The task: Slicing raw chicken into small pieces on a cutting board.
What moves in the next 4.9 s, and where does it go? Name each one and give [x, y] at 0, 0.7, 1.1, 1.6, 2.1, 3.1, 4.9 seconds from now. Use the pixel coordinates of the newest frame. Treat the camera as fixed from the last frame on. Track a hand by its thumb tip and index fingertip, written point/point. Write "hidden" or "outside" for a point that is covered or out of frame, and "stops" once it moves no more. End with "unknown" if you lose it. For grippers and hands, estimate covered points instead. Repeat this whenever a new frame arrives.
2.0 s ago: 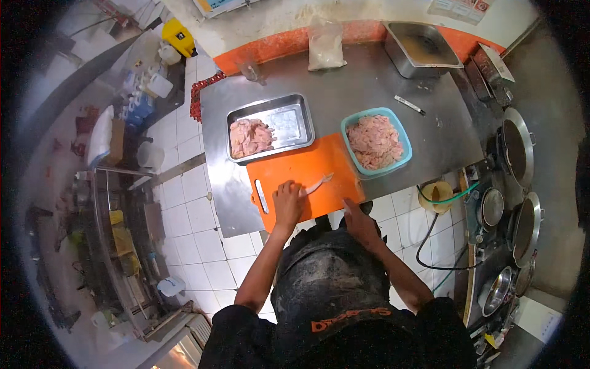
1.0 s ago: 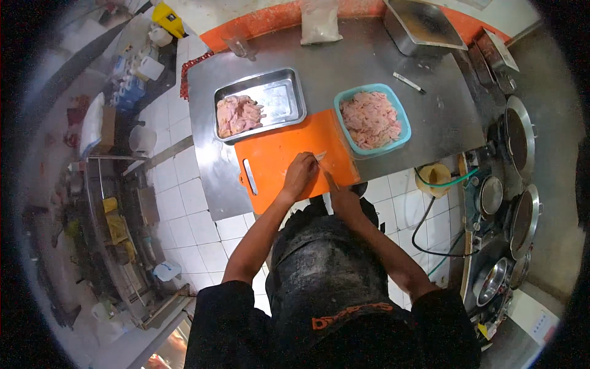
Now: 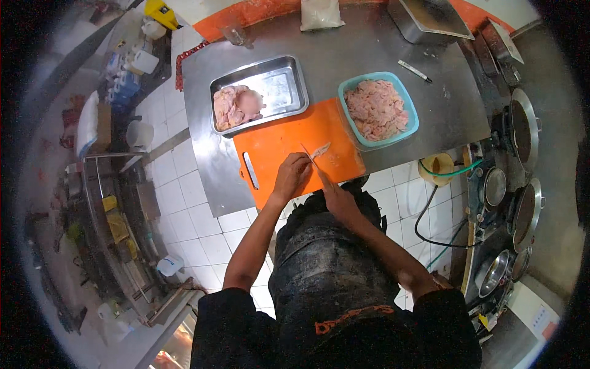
kitchen knife: [316, 166] [323, 179] [336, 181] [313, 180] [310, 182] [346, 164] [363, 140]
left hand: [308, 167]/[307, 161] [307, 167]/[306, 162] [311, 166]/[310, 157] [301, 168]/[301, 162] [296, 167]/[297, 162] [315, 158]/[317, 152] [240, 107]/[233, 90]
right hand: [325, 188]/[322, 169] [334, 205]/[332, 183] [340, 202]/[342, 184] [322, 204]/[320, 182] [316, 201]/[314, 181] [353, 191]/[355, 172] [383, 173]/[386, 153]

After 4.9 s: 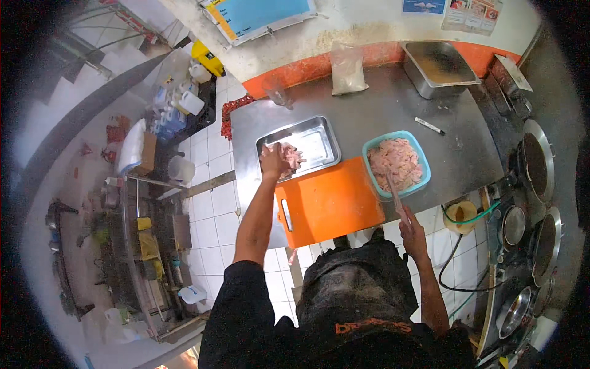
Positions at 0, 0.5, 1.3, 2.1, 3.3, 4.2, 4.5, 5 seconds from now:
kitchen knife: [395, 194] [391, 198] [383, 196] [383, 199] [383, 213] [376, 215] [380, 226] [368, 226]
clump of raw chicken: [279, 157] [295, 141] [333, 193] [318, 198] stops
long raw chicken strip: hidden hidden hidden hidden [351, 214] [367, 204] [364, 206] [361, 209]
left hand: [299, 156]/[294, 140] [295, 133]/[295, 126] [335, 205]/[327, 191] [347, 177]/[345, 175] [330, 224]/[328, 220] [369, 208]/[369, 204] [364, 211]/[364, 205] [354, 217]/[354, 212]
right hand: [408, 222]/[413, 206] [398, 222]/[403, 206] [389, 222]/[392, 205] [394, 224]/[395, 206] [395, 230]/[392, 213] [380, 229]/[380, 213] [390, 247]/[390, 230] [378, 244]/[377, 230]

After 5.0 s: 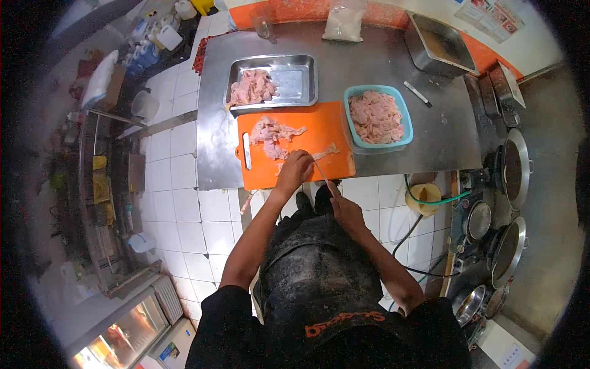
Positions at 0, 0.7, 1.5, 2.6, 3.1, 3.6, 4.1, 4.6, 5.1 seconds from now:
kitchen knife: [324, 177] [326, 183] [306, 173] [347, 162] [343, 163] [339, 161] [320, 174] [317, 180] [326, 191]
long raw chicken strip: [318, 156] [317, 155] [319, 156] [331, 143] stops
wide raw chicken strip: hidden hidden hidden hidden [302, 155] [306, 165] [314, 163] stops
left hand: [309, 165]/[309, 159] [307, 166]/[306, 160] [297, 165]/[297, 157] [311, 153]/[308, 150] [313, 153]/[312, 151] [281, 168]/[277, 163] [303, 168]/[302, 161] [307, 170]/[309, 164] [307, 170]/[309, 163]
right hand: [334, 198]/[334, 182] [341, 210]/[341, 192] [307, 189]/[307, 169] [350, 185]/[352, 167] [347, 187]/[349, 168] [344, 186]/[345, 170] [329, 198]/[331, 180] [320, 197]/[322, 177] [336, 215]/[337, 195]

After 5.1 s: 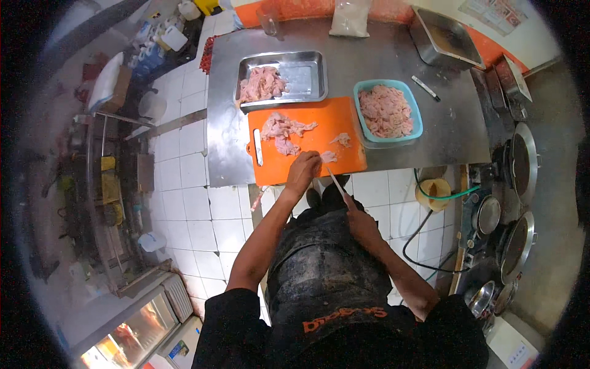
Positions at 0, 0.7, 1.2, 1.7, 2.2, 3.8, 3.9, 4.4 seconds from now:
kitchen knife: [338, 186] [318, 183] [317, 180] [349, 167] [362, 160] [346, 150] [340, 148] [338, 153]
raw chicken strip: hidden hidden hidden hidden hidden [296, 118] [269, 100] [319, 155]
left hand: [319, 165]/[320, 159] [306, 156]/[305, 149] [308, 156]/[307, 151] [304, 159]/[303, 152] [324, 162]/[324, 150] [298, 112]/[296, 115] [269, 110]/[272, 109] [312, 164]/[311, 157]
right hand: [349, 209]/[349, 190] [326, 203]/[325, 181] [322, 199]/[323, 178] [355, 195]/[357, 175] [370, 189]/[371, 172] [352, 171]/[354, 156] [346, 171]/[348, 154] [346, 176]/[348, 161]

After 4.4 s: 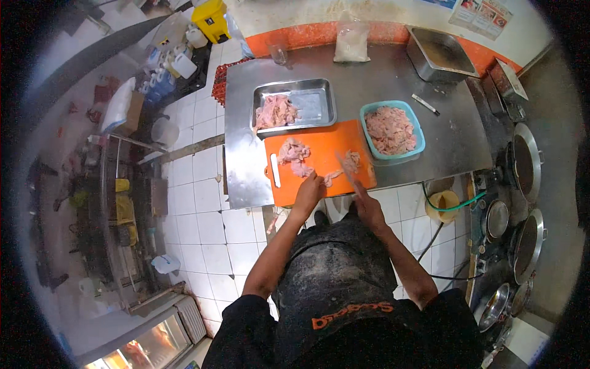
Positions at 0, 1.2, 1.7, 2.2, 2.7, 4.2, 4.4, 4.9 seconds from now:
kitchen knife: [348, 173] [333, 179] [346, 193] [333, 197] [331, 197] [351, 186] [361, 168] [372, 174]
raw chicken strip: [332, 176] [336, 173] [331, 179] [325, 181] [325, 181] [316, 187] hidden hidden
left hand: [326, 185]/[325, 179] [328, 183]/[329, 181] [323, 183]/[320, 177] [320, 186]/[318, 181] [322, 183]/[321, 177] [308, 179]/[308, 175] [336, 167]/[336, 162] [332, 161]/[331, 156]
right hand: [357, 194]/[359, 181] [343, 202]/[341, 182] [360, 217]/[360, 201] [346, 218]/[344, 201] [335, 212]/[333, 193] [355, 200]/[353, 182] [367, 189]/[368, 172] [373, 194]/[377, 178]

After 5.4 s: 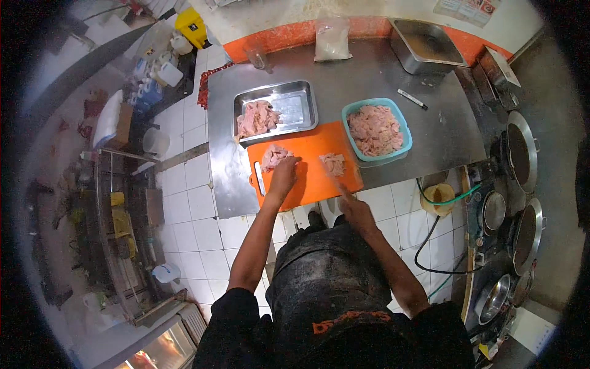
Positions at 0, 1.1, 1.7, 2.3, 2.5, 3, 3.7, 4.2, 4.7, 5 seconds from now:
kitchen knife: [337, 183] [349, 174] [343, 170] [338, 182] [325, 190] [325, 185] [327, 194] [318, 197] [320, 198] [326, 203]
raw chicken strip: hidden [297, 181] [276, 170] [312, 181] [317, 179] [325, 177] [314, 181] [312, 184] [311, 185] [317, 182]
left hand: [296, 165]/[299, 157] [294, 174]/[292, 170] [283, 161]/[283, 158] [300, 192]/[301, 182] [309, 190]/[308, 181] [319, 185]/[320, 179] [304, 194]/[304, 186] [305, 200]/[302, 194] [304, 201]/[301, 196] [311, 192]/[309, 186]
right hand: [345, 199]/[347, 180] [354, 193]/[357, 178] [349, 192]/[352, 176] [345, 205]/[345, 185] [335, 208]/[332, 189] [333, 206]/[333, 188] [339, 217]/[336, 198] [331, 216]/[328, 198] [333, 216]/[329, 199] [337, 220]/[333, 203]

